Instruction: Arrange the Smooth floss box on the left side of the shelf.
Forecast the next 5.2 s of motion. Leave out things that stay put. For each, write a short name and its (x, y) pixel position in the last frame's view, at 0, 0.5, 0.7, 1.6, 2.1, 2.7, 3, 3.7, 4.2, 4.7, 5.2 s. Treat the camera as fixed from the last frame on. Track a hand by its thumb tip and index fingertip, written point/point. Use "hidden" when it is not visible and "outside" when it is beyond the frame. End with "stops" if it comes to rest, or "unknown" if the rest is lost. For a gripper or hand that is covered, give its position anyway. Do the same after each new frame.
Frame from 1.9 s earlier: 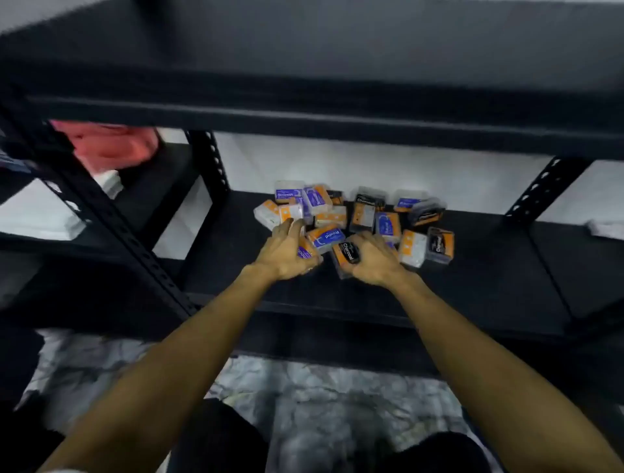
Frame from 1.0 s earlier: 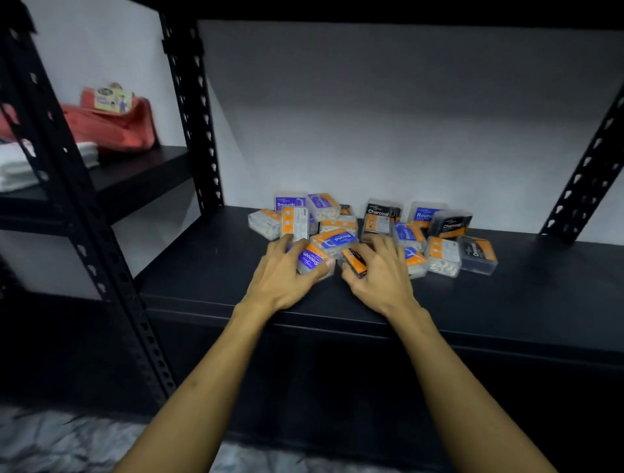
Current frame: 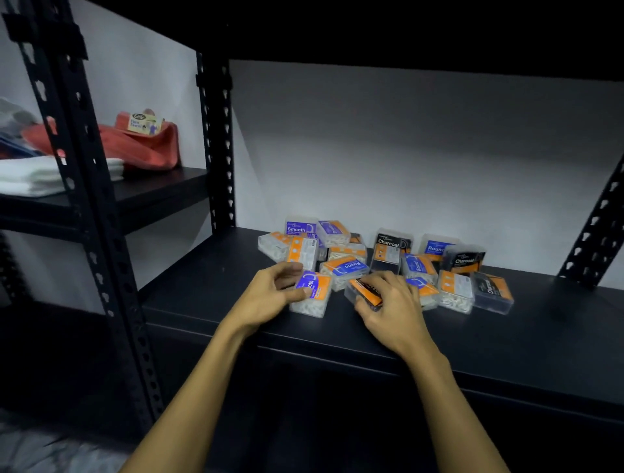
purple Smooth floss box: (312, 293) (308, 290) (303, 289) (257, 271) (256, 268) (255, 267) (255, 269) (243, 275) (241, 281) (238, 284) (236, 284)
purple Smooth floss box: (302, 252) (302, 252) (302, 252) (302, 252) (300, 255) (322, 235) (314, 248) (295, 280) (295, 285) (290, 288) (288, 290)
left hand: (306, 295)/(303, 270) (313, 286)/(299, 280) (301, 286)/(296, 277) (254, 282)/(255, 253) (252, 278)/(253, 249) (252, 276)/(252, 249) (251, 276)/(251, 249) (234, 280)/(244, 250) (229, 287)/(228, 259) (226, 283)/(227, 264) (230, 286)/(231, 267)
right hand: (356, 295)/(360, 282) (361, 297)/(360, 284) (362, 298)/(360, 284) (334, 284)/(332, 273) (284, 267)/(303, 240) (335, 223)/(323, 233) (324, 227)/(318, 237) (278, 280)/(293, 268) (276, 293)/(287, 269) (275, 297)/(283, 273) (276, 300)/(283, 276)

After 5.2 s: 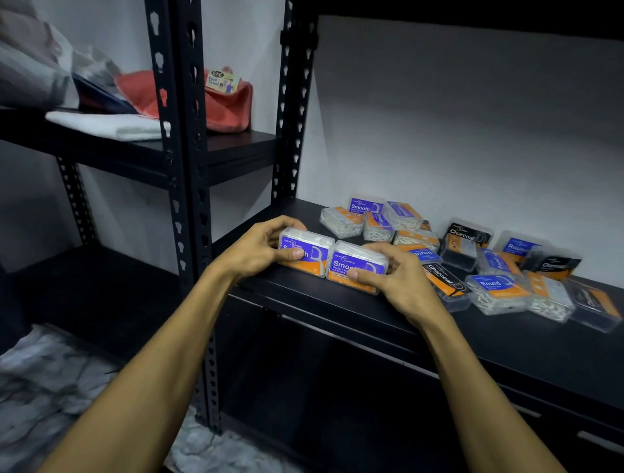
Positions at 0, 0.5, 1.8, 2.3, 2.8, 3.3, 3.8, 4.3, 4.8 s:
purple Smooth floss box: (377, 226) (377, 226) (377, 226) (379, 223) (378, 218) (369, 210) (317, 211) (311, 225) (312, 226)
purple Smooth floss box: (403, 215) (403, 215) (403, 215) (414, 215) (414, 220) (411, 221) (400, 214) (387, 213) (376, 214)
left hand: (302, 253)/(304, 234) (304, 254)/(307, 230) (378, 209)/(375, 202) (387, 227)/(374, 206) (381, 234)/(389, 204) (369, 211)/(371, 191) (315, 215)/(318, 200) (307, 226)/(311, 212) (309, 211)/(314, 210)
right hand: (351, 274)/(359, 251) (351, 273)/(358, 246) (406, 203)/(419, 203) (409, 219)/(424, 215) (406, 228)/(421, 210) (400, 234)/(413, 210) (391, 229)/(403, 191) (372, 228)/(388, 206) (369, 216)/(372, 190)

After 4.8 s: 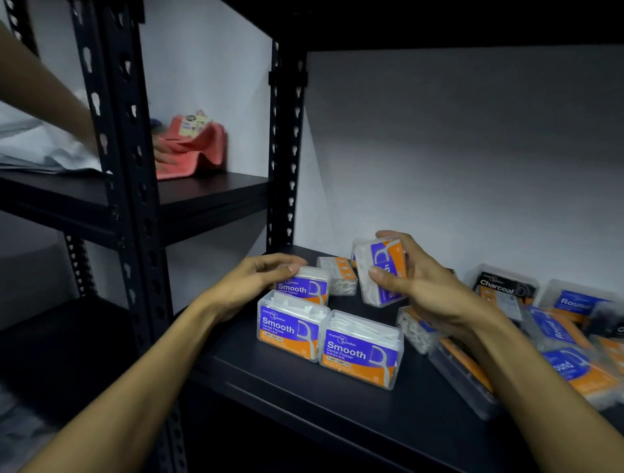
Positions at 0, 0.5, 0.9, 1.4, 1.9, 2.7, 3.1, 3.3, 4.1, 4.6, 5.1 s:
purple Smooth floss box: (292, 327) (292, 327) (292, 327) (292, 327) (292, 327) (299, 333) (301, 335) (301, 335) (292, 326) stops
purple Smooth floss box: (302, 286) (302, 285) (301, 284) (307, 289) (308, 292) (312, 300) (311, 301) (311, 299) (305, 293) stops
purple Smooth floss box: (381, 271) (387, 280) (378, 279) (367, 302) (366, 306) (364, 311) (360, 311) (360, 310) (370, 311) stops
purple Smooth floss box: (337, 274) (337, 274) (337, 274) (337, 274) (337, 274) (337, 274) (337, 274) (337, 274) (337, 274) (332, 273) (320, 253)
left hand: (297, 268)/(305, 265) (302, 266)/(305, 263) (294, 258)/(303, 262) (290, 269)/(303, 274) (295, 276)/(302, 282) (317, 291)/(324, 286) (312, 293)/(321, 286) (312, 292)/(321, 286) (325, 240)/(336, 245) (337, 278)/(337, 262) (307, 231)/(317, 235)
right hand: (370, 276)/(374, 239) (374, 277)/(384, 262) (382, 276)/(386, 254) (371, 310)/(365, 290) (369, 304)/(369, 300) (346, 357)/(343, 292) (347, 351)/(345, 312) (345, 349)/(345, 313) (442, 263)/(436, 262) (415, 294)/(417, 286) (372, 267)/(381, 235)

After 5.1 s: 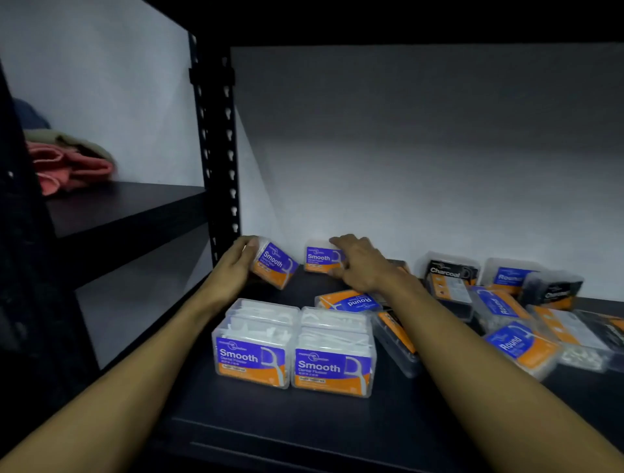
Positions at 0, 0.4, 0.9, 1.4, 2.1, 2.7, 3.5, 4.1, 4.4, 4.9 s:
purple Smooth floss box: (273, 263) (271, 268) (263, 269) (271, 276) (280, 285) (279, 288) (281, 304) (279, 307) stops
purple Smooth floss box: (323, 257) (333, 262) (308, 258) (349, 282) (373, 299) (369, 299) (363, 307) (334, 303) (333, 307) (326, 306)
left hand: (256, 243)/(267, 246) (256, 236)/(268, 245) (253, 239)/(264, 252) (254, 253)/(264, 259) (263, 268)/(277, 272) (272, 270)/(287, 264) (285, 285)/(292, 294) (288, 297)/(293, 289) (288, 299)/(291, 293) (286, 299)/(273, 288)
right hand: (329, 270)/(333, 237) (335, 264)/(338, 241) (310, 262)/(321, 247) (360, 286)/(361, 261) (381, 296)/(372, 266) (374, 296)/(370, 276) (372, 298)/(362, 281) (343, 296)/(333, 299) (318, 319)/(320, 301) (313, 381)/(321, 296)

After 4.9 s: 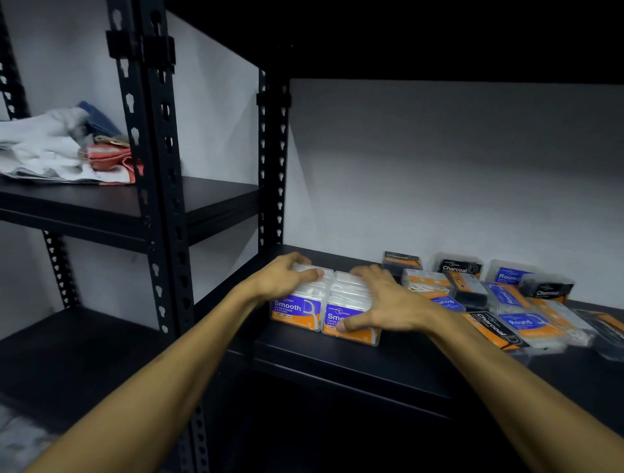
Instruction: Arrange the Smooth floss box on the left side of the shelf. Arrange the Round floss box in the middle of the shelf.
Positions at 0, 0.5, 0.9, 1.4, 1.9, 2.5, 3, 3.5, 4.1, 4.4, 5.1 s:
purple Smooth floss box: (350, 322) (350, 321) (350, 321) (363, 325) stops
blue Round floss box: (446, 304) (446, 304) (446, 304) (446, 304) (446, 304) (446, 304) (520, 310) (550, 321) outside (613, 343) outside
blue Round floss box: (531, 330) (531, 330) (531, 330) (531, 330) (531, 330) (531, 330) (529, 324) (580, 327) (623, 366) (610, 376) (585, 362)
left hand: (320, 271)/(310, 265) (323, 272)/(311, 270) (322, 271)/(311, 267) (341, 247)/(326, 237) (445, 301)/(438, 275) (478, 331)/(451, 283) (442, 313)/(445, 301) (470, 309)/(472, 302) (528, 332)/(511, 308) (508, 345)/(492, 300) (503, 332)/(536, 292)
right hand: (337, 325)/(347, 272) (336, 326)/(347, 274) (335, 326)/(351, 267) (391, 300)/(400, 263) (509, 352)/(513, 311) (517, 351)/(537, 308) (505, 338)/(503, 310) (536, 326)/(555, 313) (615, 372)/(604, 342) (610, 385)/(604, 346) (574, 384)/(572, 338)

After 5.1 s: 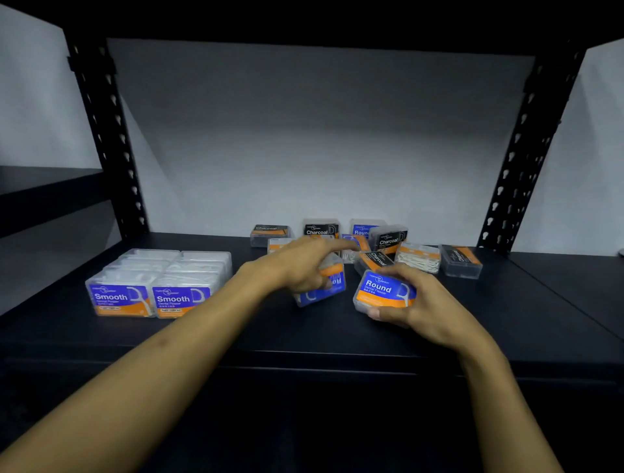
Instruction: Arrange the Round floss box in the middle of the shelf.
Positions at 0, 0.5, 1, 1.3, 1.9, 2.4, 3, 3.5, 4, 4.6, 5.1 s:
blue Round floss box: (321, 283) (298, 280) (293, 292) (287, 294) (265, 298) stops
blue Round floss box: (384, 294) (382, 293) (365, 297) (349, 299) (322, 302) stops
blue Round floss box: (357, 244) (357, 244) (357, 244) (357, 244) (357, 244) (357, 244) (357, 244) (357, 244) (357, 244) (368, 251) (376, 253)
left hand: (330, 281)/(356, 241) (309, 281)/(332, 240) (292, 298)/(299, 266) (298, 291)/(302, 274) (272, 292)/(281, 275) (273, 292)/(281, 274) (275, 290)/(282, 273) (274, 289)/(284, 272) (302, 251)/(303, 243) (362, 227)/(362, 211) (365, 240)/(362, 218)
right hand: (368, 313)/(375, 275) (369, 304)/(374, 266) (351, 312)/(356, 275) (339, 312)/(338, 277) (310, 316)/(308, 279) (312, 311)/(306, 277) (313, 310)/(308, 275) (312, 311)/(308, 275) (364, 254)/(364, 244) (367, 252)/(368, 248) (366, 251)/(385, 249)

